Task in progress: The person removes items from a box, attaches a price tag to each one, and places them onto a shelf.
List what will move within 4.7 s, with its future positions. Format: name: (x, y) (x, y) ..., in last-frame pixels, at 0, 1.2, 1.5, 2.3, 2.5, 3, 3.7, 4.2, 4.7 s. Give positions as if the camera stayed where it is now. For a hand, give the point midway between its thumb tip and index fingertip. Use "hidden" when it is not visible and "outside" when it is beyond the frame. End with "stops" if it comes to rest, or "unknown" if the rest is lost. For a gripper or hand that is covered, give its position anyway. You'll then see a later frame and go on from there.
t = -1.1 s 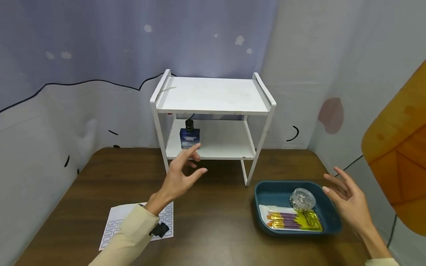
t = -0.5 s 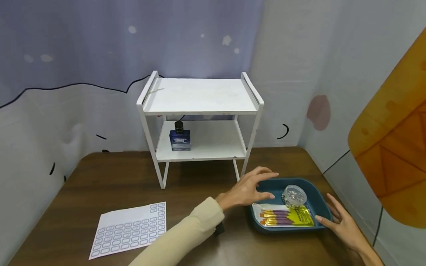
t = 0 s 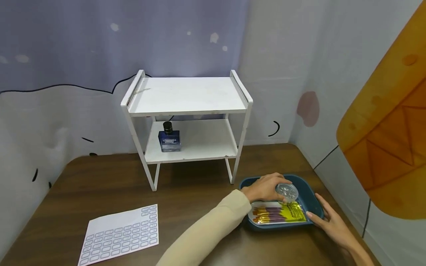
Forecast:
small clear round jar of metal pins: (288, 193) (291, 195) (290, 196) (295, 191) (288, 185) (239, 182) (198, 207) stops
left hand: (286, 191) (289, 196) (288, 196) (294, 192) (288, 186) (240, 183) (201, 206) (200, 208) (188, 201)

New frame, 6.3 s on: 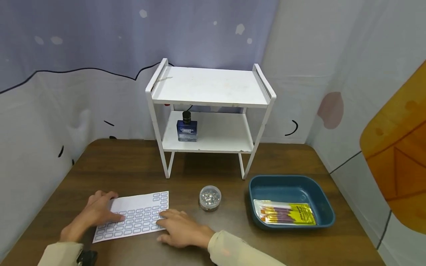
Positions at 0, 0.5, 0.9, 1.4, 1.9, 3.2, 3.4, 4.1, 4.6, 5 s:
white sheet of blue-bordered price labels: (134, 216) (133, 218) (134, 220) (163, 197) (187, 206) (198, 216) (199, 216) stops
left hand: (121, 206) (126, 200) (124, 202) (145, 189) (176, 183) (197, 187) (199, 186) (200, 185) stops
right hand: (156, 230) (158, 233) (162, 211) (189, 183) (205, 187) (214, 186) stops

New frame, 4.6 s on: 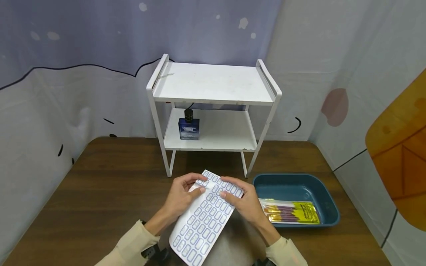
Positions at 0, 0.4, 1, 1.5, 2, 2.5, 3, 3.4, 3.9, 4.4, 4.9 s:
white sheet of blue-bordered price labels: (204, 217) (205, 217) (205, 214) (202, 215) (204, 214) (202, 218) (196, 221) (194, 221) (177, 215) (149, 224) (137, 227)
small blue-bordered price sticker: hidden hidden hidden hidden hidden (202, 186) (199, 185) (189, 177) (168, 171) (165, 169) (164, 171)
left hand: (204, 185) (205, 184) (203, 185) (205, 185) (206, 187) (204, 186) (201, 184) (187, 174) (166, 169) stops
right hand: (219, 185) (219, 186) (217, 189) (218, 190) (220, 189) (218, 192) (214, 195) (214, 195) (196, 197) (171, 212) (168, 220)

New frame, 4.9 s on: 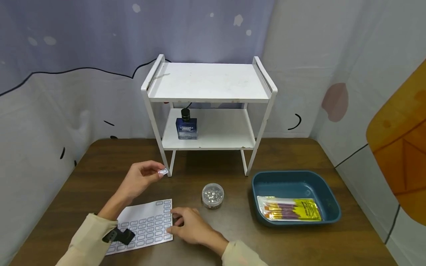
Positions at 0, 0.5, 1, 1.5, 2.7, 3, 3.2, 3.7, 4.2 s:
small blue-bordered price sticker: (163, 171) (185, 193) (197, 203) (206, 207) (208, 210) (209, 209) stops
left hand: (163, 171) (185, 192) (196, 202) (203, 203) (206, 199) (206, 199) (205, 198) (205, 197) (205, 194)
right hand: (168, 219) (212, 189) (207, 195) (208, 195) (206, 198) (206, 198) (207, 197) (207, 197) (209, 195)

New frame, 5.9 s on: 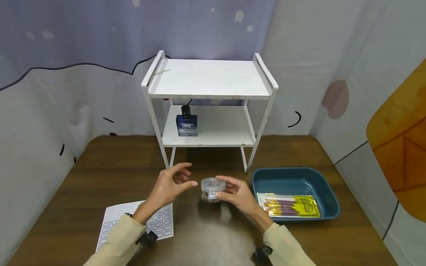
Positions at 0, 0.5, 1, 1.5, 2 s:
small clear round jar of metal pins: (213, 190) (215, 190) (213, 186) (217, 161) (217, 135)
small blue-bordered price sticker: (212, 197) (214, 197) (213, 193) (216, 169) (215, 142)
left hand: (193, 174) (160, 143) (150, 113) stops
right hand: (213, 185) (215, 186) (214, 181) (217, 158) (217, 134)

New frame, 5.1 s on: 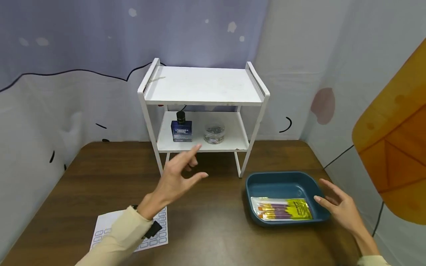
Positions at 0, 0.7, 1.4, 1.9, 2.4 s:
left hand: (202, 159) (274, 196) (278, 203) (278, 200) (280, 203)
right hand: (314, 185) (312, 195) stops

